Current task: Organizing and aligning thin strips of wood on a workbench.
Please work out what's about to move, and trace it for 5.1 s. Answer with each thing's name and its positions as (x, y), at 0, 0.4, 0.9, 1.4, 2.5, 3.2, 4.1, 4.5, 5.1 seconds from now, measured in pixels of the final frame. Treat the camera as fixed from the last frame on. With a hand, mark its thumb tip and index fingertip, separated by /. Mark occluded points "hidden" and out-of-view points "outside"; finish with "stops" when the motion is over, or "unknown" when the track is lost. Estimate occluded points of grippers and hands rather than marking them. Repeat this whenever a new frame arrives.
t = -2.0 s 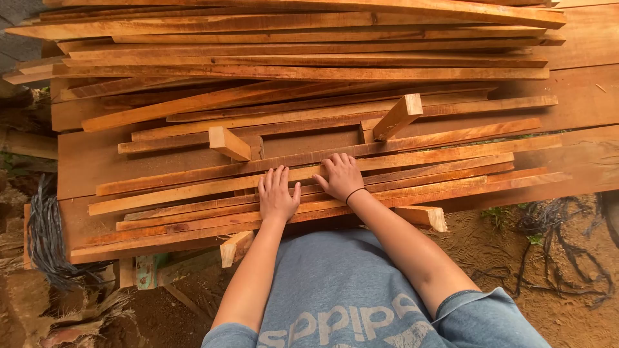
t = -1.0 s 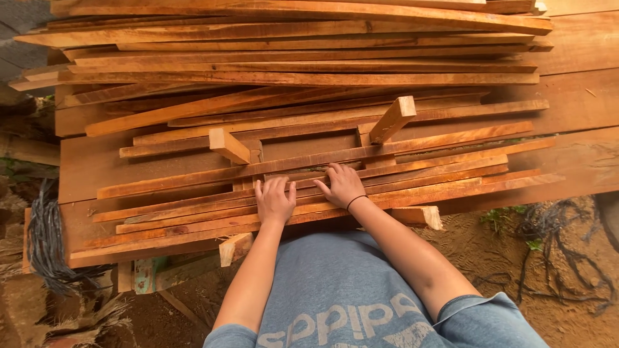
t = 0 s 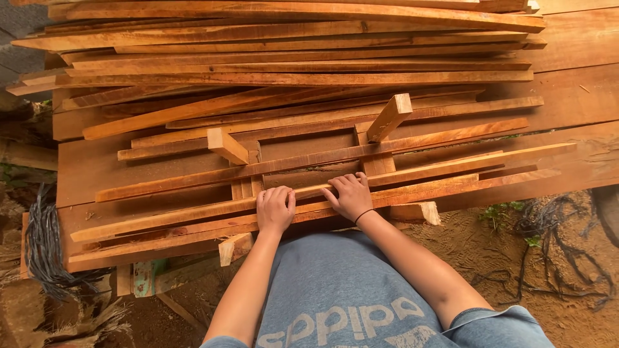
right hand: (323, 190)/(330, 182) (324, 197)/(330, 182) (324, 198)/(330, 183) (325, 198)/(330, 187) (317, 198)/(325, 186) (318, 200)/(322, 187) (320, 199)/(322, 193) (328, 179)/(330, 175) (316, 179)/(324, 155)

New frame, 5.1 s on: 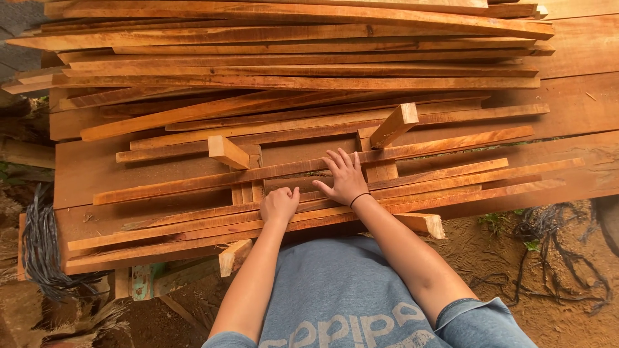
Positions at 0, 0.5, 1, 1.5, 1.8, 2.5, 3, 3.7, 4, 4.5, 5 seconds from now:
long brown wood strip: (314, 165) (313, 169) (317, 177) (316, 181) (317, 181) (316, 193) stops
left hand: (298, 191)/(290, 206) (293, 190)/(286, 180) (298, 187)/(286, 179) (296, 187)/(284, 180) (295, 188)/(287, 181) (296, 192)/(293, 189) (299, 197)/(297, 195) (300, 194)/(295, 194) (311, 201)/(296, 192) (301, 225)/(296, 188) (302, 228)/(295, 191)
right hand: (316, 183)/(324, 159) (314, 184)/(327, 158) (316, 182)/(328, 171) (316, 184)/(328, 176) (319, 183)/(330, 175) (321, 196)/(328, 184) (322, 202)/(327, 191) (316, 223)/(325, 187) (336, 221)/(325, 187) stops

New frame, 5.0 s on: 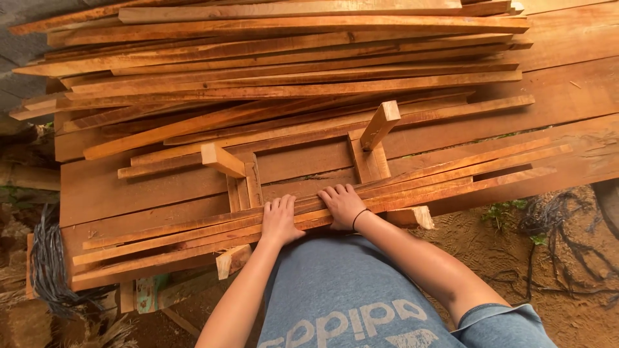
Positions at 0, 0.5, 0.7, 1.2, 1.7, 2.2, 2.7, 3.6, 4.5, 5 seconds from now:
long brown wood strip: (314, 200) (312, 201) (311, 201) (309, 202) (310, 202) (305, 198) (303, 186) (301, 170) stops
long golden wood strip: (319, 205) (316, 205) (314, 207) (311, 208) (312, 209) (306, 207) (306, 194) (306, 177) stops
long orange wood strip with tapered end: (313, 220) (312, 221) (311, 223) (306, 222) (308, 224) (301, 221) (300, 208) (306, 198) (307, 227) (309, 227)
short pointed orange wood strip: (324, 212) (321, 212) (321, 213) (319, 214) (319, 216) (316, 214) (315, 200) (310, 184) stops
left hand: (302, 234)/(293, 198) (309, 226)/(307, 219) (292, 233)/(308, 238) (263, 241)/(282, 230) (276, 232)/(288, 221) (276, 228)/(289, 223) (290, 210)/(300, 209) (299, 220)/(295, 204) (299, 223)/(290, 224) (301, 234)/(290, 229)
right hand: (333, 227)/(322, 192) (333, 224)/(321, 191) (334, 225)/(322, 192) (332, 225)/(322, 191) (334, 226)/(323, 193) (339, 219)/(325, 188) (330, 206)/(314, 176) (324, 217)/(317, 188) (322, 223)/(332, 212) (331, 230)/(336, 218)

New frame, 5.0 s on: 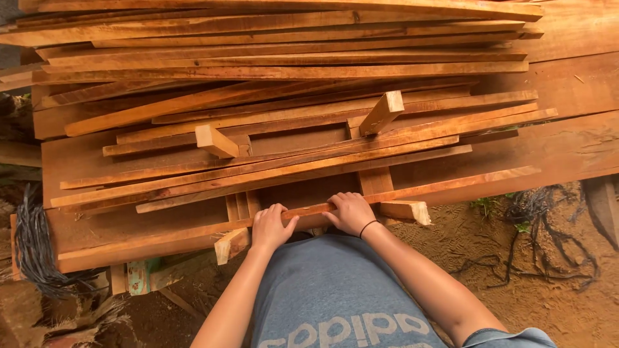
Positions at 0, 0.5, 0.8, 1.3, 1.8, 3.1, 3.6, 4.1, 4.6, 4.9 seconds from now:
short pale wood strip: (305, 176) (305, 176) (305, 176) (305, 176) (299, 181) (303, 204) stops
short pointed orange wood strip: (308, 166) (308, 166) (308, 166) (308, 166) (308, 166) (308, 166) (308, 166) (307, 173) (302, 190) (303, 191)
left hand: (296, 219)/(285, 213) (287, 199)/(282, 214) (286, 198)/(283, 209) (293, 201)/(287, 191) (293, 202)/(281, 184) (293, 212)/(282, 203) (292, 203)/(283, 207) (294, 196)/(282, 175) (292, 203)/(284, 192) (294, 202)/(283, 189)
right hand: (326, 214)/(331, 203) (324, 213)/(333, 203) (334, 194)/(346, 204) (341, 188)/(351, 168) (333, 185)/(349, 169) (336, 191)/(348, 192) (323, 197)/(334, 194) (325, 184)/(333, 163) (328, 191)/(333, 178) (326, 193)/(331, 179)

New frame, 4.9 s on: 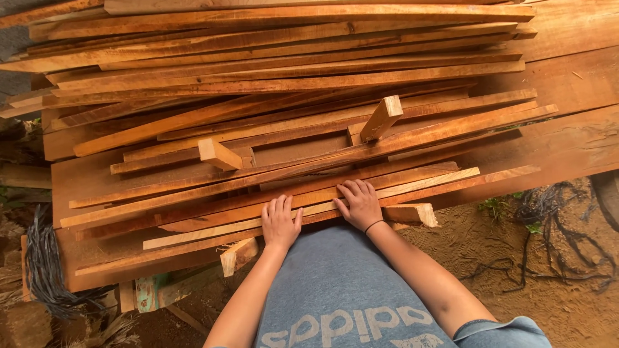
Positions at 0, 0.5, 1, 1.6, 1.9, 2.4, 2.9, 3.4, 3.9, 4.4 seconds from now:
left hand: (302, 209)/(291, 197) (302, 207)/(287, 199) (298, 205)/(290, 201) (296, 200)/(286, 196) (296, 198)/(287, 193) (297, 201)/(290, 200) (298, 202)/(289, 197) stops

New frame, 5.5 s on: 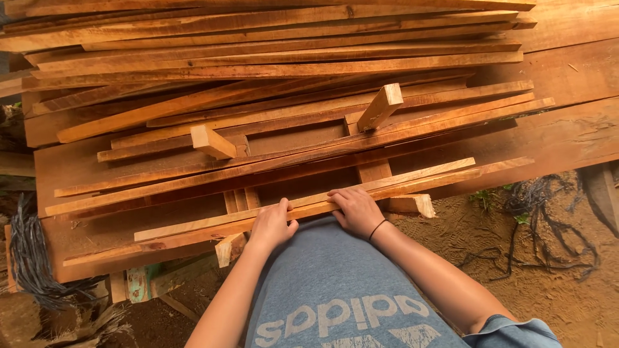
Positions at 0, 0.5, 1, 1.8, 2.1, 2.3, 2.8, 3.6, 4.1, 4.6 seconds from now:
dark reddish wood strip: (293, 172) (293, 172) (293, 172) (295, 173) (295, 171) (297, 177) (298, 192) (301, 188) (299, 193) (299, 192)
left hand: (292, 224)/(287, 212) (295, 226)/(291, 207) (292, 221)/(297, 208) (288, 182)/(285, 180) (293, 186)/(281, 170) (298, 187)/(281, 174) (297, 187)/(286, 194) (292, 187)/(281, 187) (289, 185)/(284, 193) (288, 184)/(280, 190)
right hand: (334, 212)/(332, 201) (330, 219)/(328, 198) (336, 211)/(331, 201) (330, 176)/(331, 170) (326, 176)/(332, 162) (321, 182)/(333, 166) (321, 185)/(334, 183) (321, 182)/(334, 175) (327, 176)/(336, 181) (323, 177)/(336, 178)

